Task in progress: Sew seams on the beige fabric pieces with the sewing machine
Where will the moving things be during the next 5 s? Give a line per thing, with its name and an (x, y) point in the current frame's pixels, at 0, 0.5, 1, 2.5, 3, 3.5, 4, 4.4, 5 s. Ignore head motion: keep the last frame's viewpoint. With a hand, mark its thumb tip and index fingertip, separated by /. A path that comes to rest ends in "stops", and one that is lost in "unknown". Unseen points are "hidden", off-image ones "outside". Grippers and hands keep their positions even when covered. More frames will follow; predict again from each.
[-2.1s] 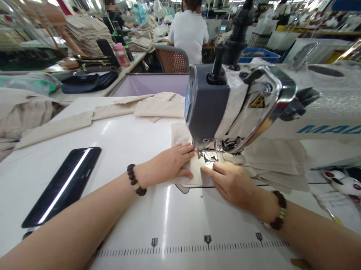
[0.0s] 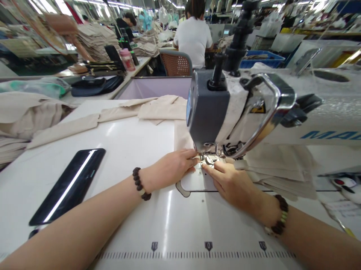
folded beige fabric piece: (187, 143) (177, 142) (165, 178) (168, 153) (170, 130) (175, 133) stops
folded beige fabric piece: hidden hidden hidden hidden hidden hidden hidden (267, 158) (276, 172)
left hand: (197, 168)/(200, 165) (198, 173)/(197, 167) (197, 198)/(196, 201) (193, 168)/(200, 163) (175, 150)/(182, 140) (185, 160)/(190, 153) stops
right hand: (216, 175)/(203, 167) (217, 175)/(204, 168) (214, 187)/(209, 189) (217, 176)/(204, 168) (218, 175)/(207, 167) (254, 161)/(256, 167) (252, 161)/(253, 164) (256, 159)/(255, 161) (288, 186)/(296, 191)

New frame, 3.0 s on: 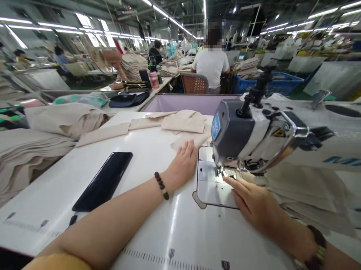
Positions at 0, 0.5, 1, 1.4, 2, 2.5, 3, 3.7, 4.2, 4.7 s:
folded beige fabric piece: hidden hidden hidden (289, 178) (299, 192) outside outside outside (211, 245) (198, 218)
left hand: (194, 160)/(200, 151) (202, 170)/(207, 165) (202, 170)/(207, 164) (204, 171)/(207, 165) (203, 172)/(208, 166) outside outside outside unknown
right hand: (236, 189)/(225, 180) (274, 179)/(277, 186) (272, 180)/(274, 183) (276, 178)/(275, 179) (314, 208)/(324, 215) outside outside outside unknown

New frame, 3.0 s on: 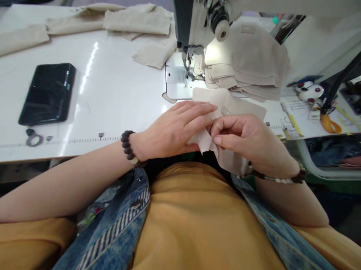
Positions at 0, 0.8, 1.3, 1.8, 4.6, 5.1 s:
folded beige fabric piece: (228, 124) (188, 133) (175, 117) (162, 101) (168, 107) (162, 108)
left hand: (206, 141)/(215, 125) (144, 131)/(162, 133) unknown
right hand: (216, 140)/(218, 145) (222, 174)/(205, 143) unknown

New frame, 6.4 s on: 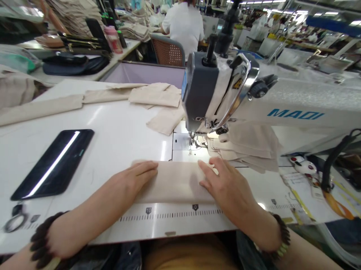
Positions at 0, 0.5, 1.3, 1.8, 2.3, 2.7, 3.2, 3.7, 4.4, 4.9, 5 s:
folded beige fabric piece: (178, 181) (172, 182) (181, 158) (183, 145) (183, 143) (183, 143) (181, 141) (178, 134) (178, 127) (158, 158) (158, 159)
left hand: (144, 178)/(161, 172) (175, 189)/(170, 166) (178, 160)/(180, 150) (187, 151)/(185, 141) (187, 147)/(186, 140) (188, 146)/(186, 141) (188, 163)/(188, 163) (188, 151)/(189, 155) (188, 146)/(190, 145) (190, 171)/(186, 173) (188, 171)/(186, 174)
right hand: (203, 179)/(199, 167) (179, 200)/(175, 179) (201, 174)/(190, 173) (202, 159)/(193, 159) (203, 157)/(193, 155) (202, 157)/(192, 155) (202, 161)/(195, 162) (204, 156)/(192, 149) (204, 155)/(193, 148) (204, 159)/(196, 161) (204, 162)/(197, 166)

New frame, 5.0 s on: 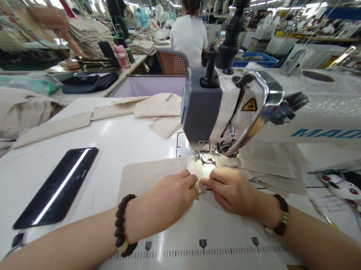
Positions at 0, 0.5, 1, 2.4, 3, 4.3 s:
folded beige fabric piece: (161, 180) (162, 172) (161, 154) (155, 155) (183, 158) (183, 149)
left hand: (194, 194)/(192, 198) (190, 184)/(194, 187) (191, 169)/(198, 166) (137, 142)/(143, 115) (191, 175)/(193, 170) (191, 167)/(193, 165)
right hand: (211, 185)/(204, 187) (210, 182)/(202, 183) (213, 173)/(199, 165) (212, 174)/(199, 166) (212, 176)/(201, 173) (212, 177)/(199, 169)

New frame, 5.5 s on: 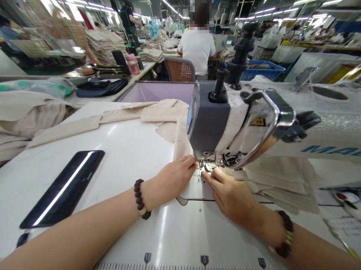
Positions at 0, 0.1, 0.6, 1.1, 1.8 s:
folded beige fabric piece: (184, 143) (184, 141) (162, 170) (163, 185) (166, 166)
left hand: (193, 173)/(198, 170) (194, 171)/(198, 168) (196, 187)/(191, 186) (198, 203)/(196, 206) (195, 184)/(202, 185)
right hand: (216, 185)/(202, 173) (215, 186)/(202, 174) (216, 188)/(203, 177) (211, 202)/(209, 206) (217, 185)/(202, 177)

